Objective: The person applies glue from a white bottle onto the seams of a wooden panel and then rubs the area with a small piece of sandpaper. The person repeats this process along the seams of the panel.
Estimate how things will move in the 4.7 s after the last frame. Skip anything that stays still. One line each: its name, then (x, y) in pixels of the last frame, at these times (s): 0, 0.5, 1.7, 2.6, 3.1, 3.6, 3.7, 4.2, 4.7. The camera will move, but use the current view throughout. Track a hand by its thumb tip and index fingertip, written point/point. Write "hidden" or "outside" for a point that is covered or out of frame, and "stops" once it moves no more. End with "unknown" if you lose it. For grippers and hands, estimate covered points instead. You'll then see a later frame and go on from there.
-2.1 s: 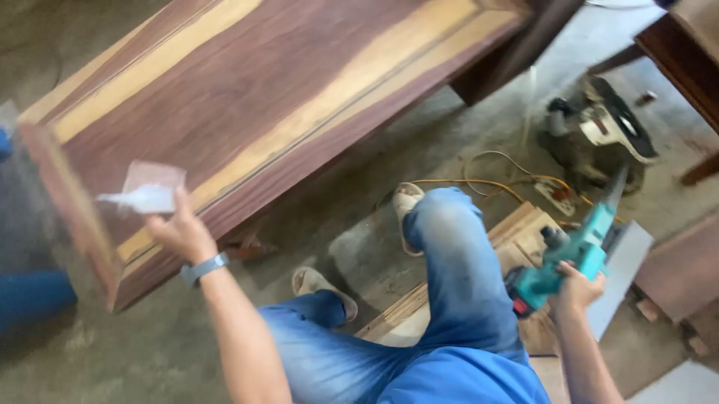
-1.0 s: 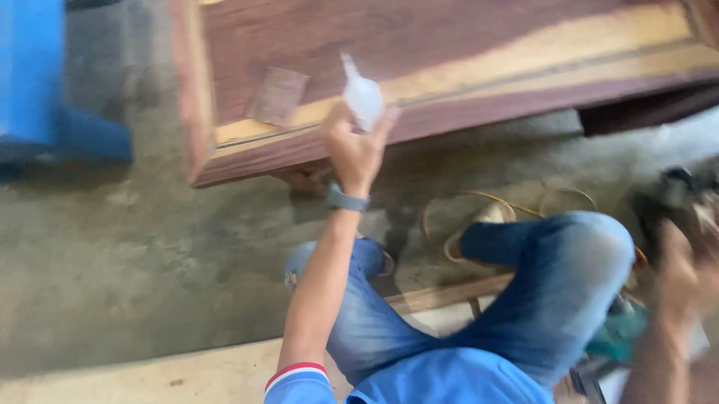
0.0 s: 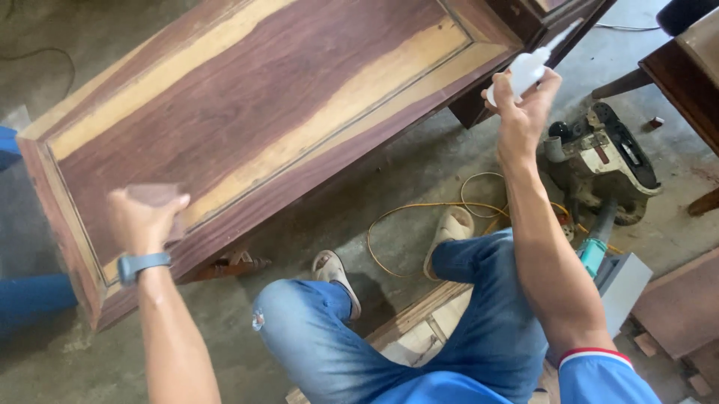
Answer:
white glue bottle: (524, 73) (511, 62) (492, 71) (489, 66) (487, 66) (504, 59) (514, 57) (538, 67) (553, 70)
small brown sandpaper piece: (157, 205) (413, 77) (418, 61) (416, 60) (416, 60) (421, 61) (422, 62) (427, 62) (431, 80)
left hand: (187, 198)/(132, 196) (405, 74)/(421, 75) (420, 59)/(422, 53) (417, 57)/(419, 48) (419, 56)/(421, 47) (430, 59)/(428, 53) (427, 62)/(426, 56) (418, 71)/(429, 67) (413, 98)/(425, 95)
right hand: (499, 76)/(527, 70) (511, 69)/(519, 60) (485, 59)/(491, 70) (475, 56)/(490, 65) (471, 56)/(490, 62) (498, 47)/(506, 58) (512, 44)/(517, 57) (537, 53)/(541, 66) (554, 59)/(553, 73)

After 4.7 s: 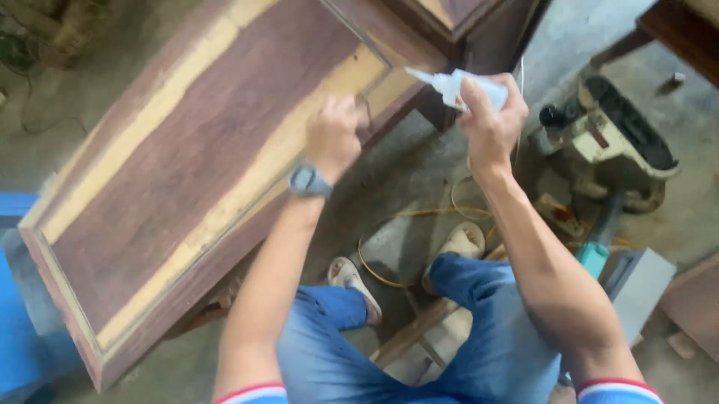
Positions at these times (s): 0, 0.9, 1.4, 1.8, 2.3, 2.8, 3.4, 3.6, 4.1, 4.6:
small brown sandpaper piece: (357, 113) (350, 108) (349, 100) (349, 118) (347, 92) (348, 120) (347, 102) (344, 97) (343, 82) (345, 116)
left hand: (346, 132)/(359, 126) (334, 116)/(347, 108) (338, 110)/(354, 97) (346, 121)/(353, 109) (336, 96)/(343, 80) (338, 124)/(347, 115) (333, 113)/(350, 110) (339, 105)/(344, 103) (340, 88)/(349, 84) (343, 121)/(350, 122)
right hand: (467, 80)/(475, 92) (473, 84)/(478, 91) (476, 84)/(481, 91) (481, 86)/(485, 91) (474, 85)/(478, 90) (478, 87)/(481, 92) (476, 87)/(481, 92) (475, 89)/(479, 94) (478, 85)/(480, 91) (483, 85)/(486, 93)

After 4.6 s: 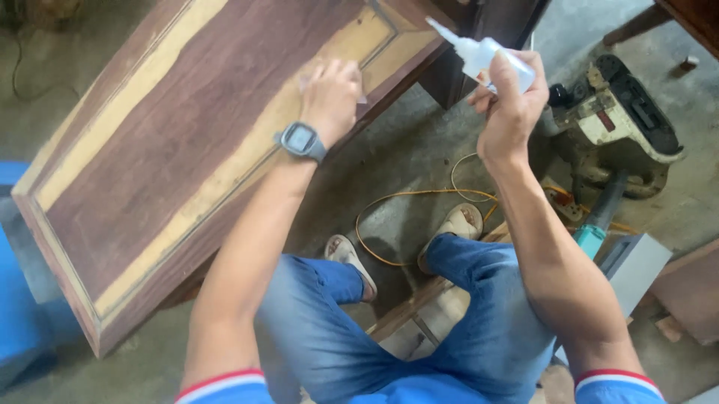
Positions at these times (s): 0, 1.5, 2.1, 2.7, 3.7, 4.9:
white glue bottle: (495, 65) (228, 90) stops
small brown sandpaper piece: (351, 90) (227, 163) (377, 57) (401, 63) (383, 59) (384, 50)
left hand: (348, 94)/(356, 96) (215, 170)/(193, 167) (306, 149)/(294, 147) (348, 145)/(347, 120) (336, 146)/(352, 106) (342, 150)/(354, 107)
right hand: (499, 58)/(501, 67) (232, 111)/(239, 76) (377, 75)/(361, 41) (420, 90)/(379, 56) (403, 85)/(371, 59) (378, 68)/(371, 53)

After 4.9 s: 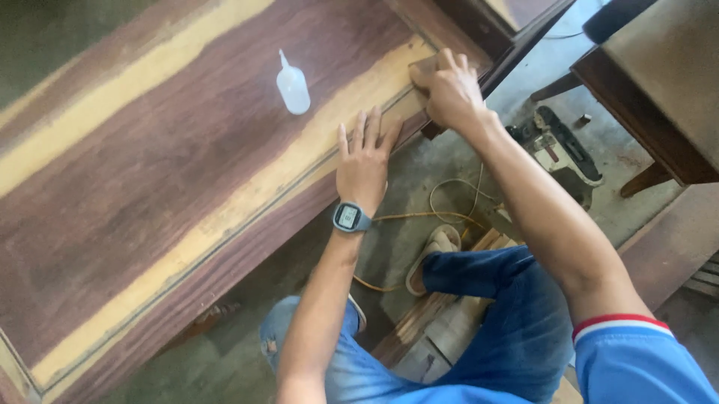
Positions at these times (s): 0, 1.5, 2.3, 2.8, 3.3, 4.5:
white glue bottle: (293, 88) (293, 85) (293, 87) (294, 87) (307, 84) (377, 53)
small brown sandpaper piece: (427, 72) (433, 76) (436, 80) (446, 65) (448, 64) (457, 77)
left hand: (374, 160)/(402, 118) (315, 98)/(266, 74) (313, 97)/(290, 89) (313, 99)/(293, 90) (323, 99)/(305, 87) (388, 63)/(376, 45)
right hand: (421, 86)/(410, 73) (442, 99)/(409, 78) (446, 113)/(416, 83) (444, 83)/(419, 63) (471, 96)/(427, 59) (450, 100)/(438, 73)

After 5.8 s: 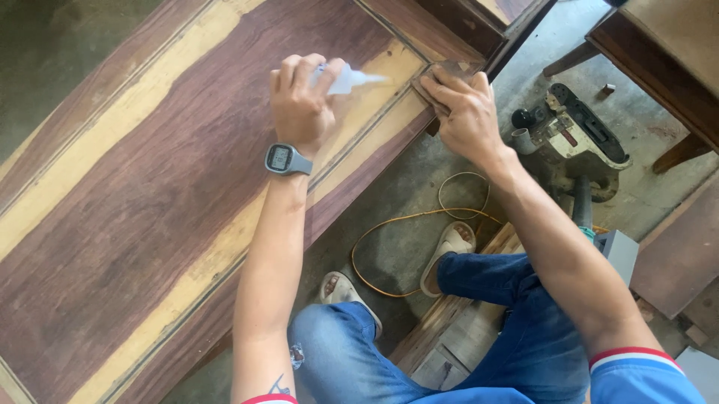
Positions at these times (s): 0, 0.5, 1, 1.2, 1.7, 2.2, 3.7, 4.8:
white glue bottle: (339, 79) (252, 64) (260, 64) (249, 64) (248, 69) (242, 74) (254, 66) (261, 71)
small brown sandpaper piece: (440, 82) (414, 82) (418, 92) (417, 91) (416, 87) (424, 91) (409, 70) (410, 64)
left hand: (350, 78)/(339, 63) (273, 73)/(239, 50) (278, 75)/(248, 52) (271, 70)/(239, 57) (269, 73)/(239, 68) (264, 78)/(236, 74) (277, 74)/(245, 68) (284, 78)/(250, 70)
right hand: (442, 103)/(425, 77) (435, 111)/(410, 85) (441, 111)/(403, 93) (438, 119)/(400, 93) (428, 109)/(396, 88) (442, 123)/(401, 101) (419, 89)/(394, 81) (424, 92)/(401, 97)

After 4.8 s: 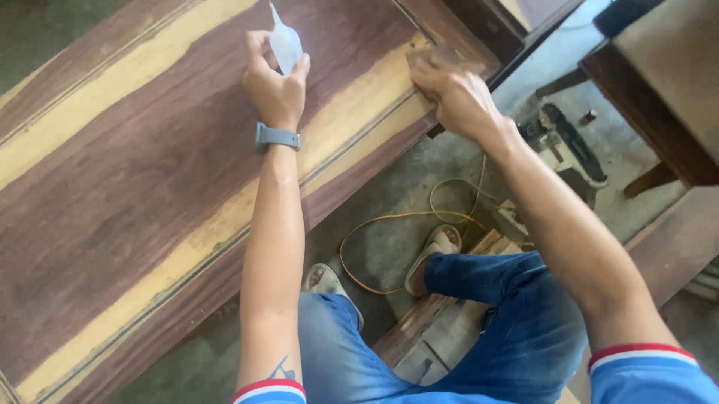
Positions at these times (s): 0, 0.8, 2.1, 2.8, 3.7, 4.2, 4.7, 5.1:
white glue bottle: (285, 46) (291, 50) (292, 43) outside (51, 278) (162, 230) (245, 142) (359, 165)
small brown sandpaper piece: (430, 61) (437, 68) (386, 91) (275, 133) (316, 96) (378, 110) (444, 73) (442, 69)
left hand: (306, 56)/(275, 43) (310, 61)/(280, 47) (313, 56)/(282, 37) outside (80, 278)/(51, 268) (182, 243)/(176, 214) (265, 152)/(252, 130) (377, 186)/(361, 157)
right hand: (440, 90)/(417, 91) (455, 99)/(413, 65) (396, 133)/(366, 91) (295, 156)/(248, 126) (322, 131)/(297, 93) (382, 134)/(363, 111) (426, 96)/(422, 69) (427, 98)/(419, 62)

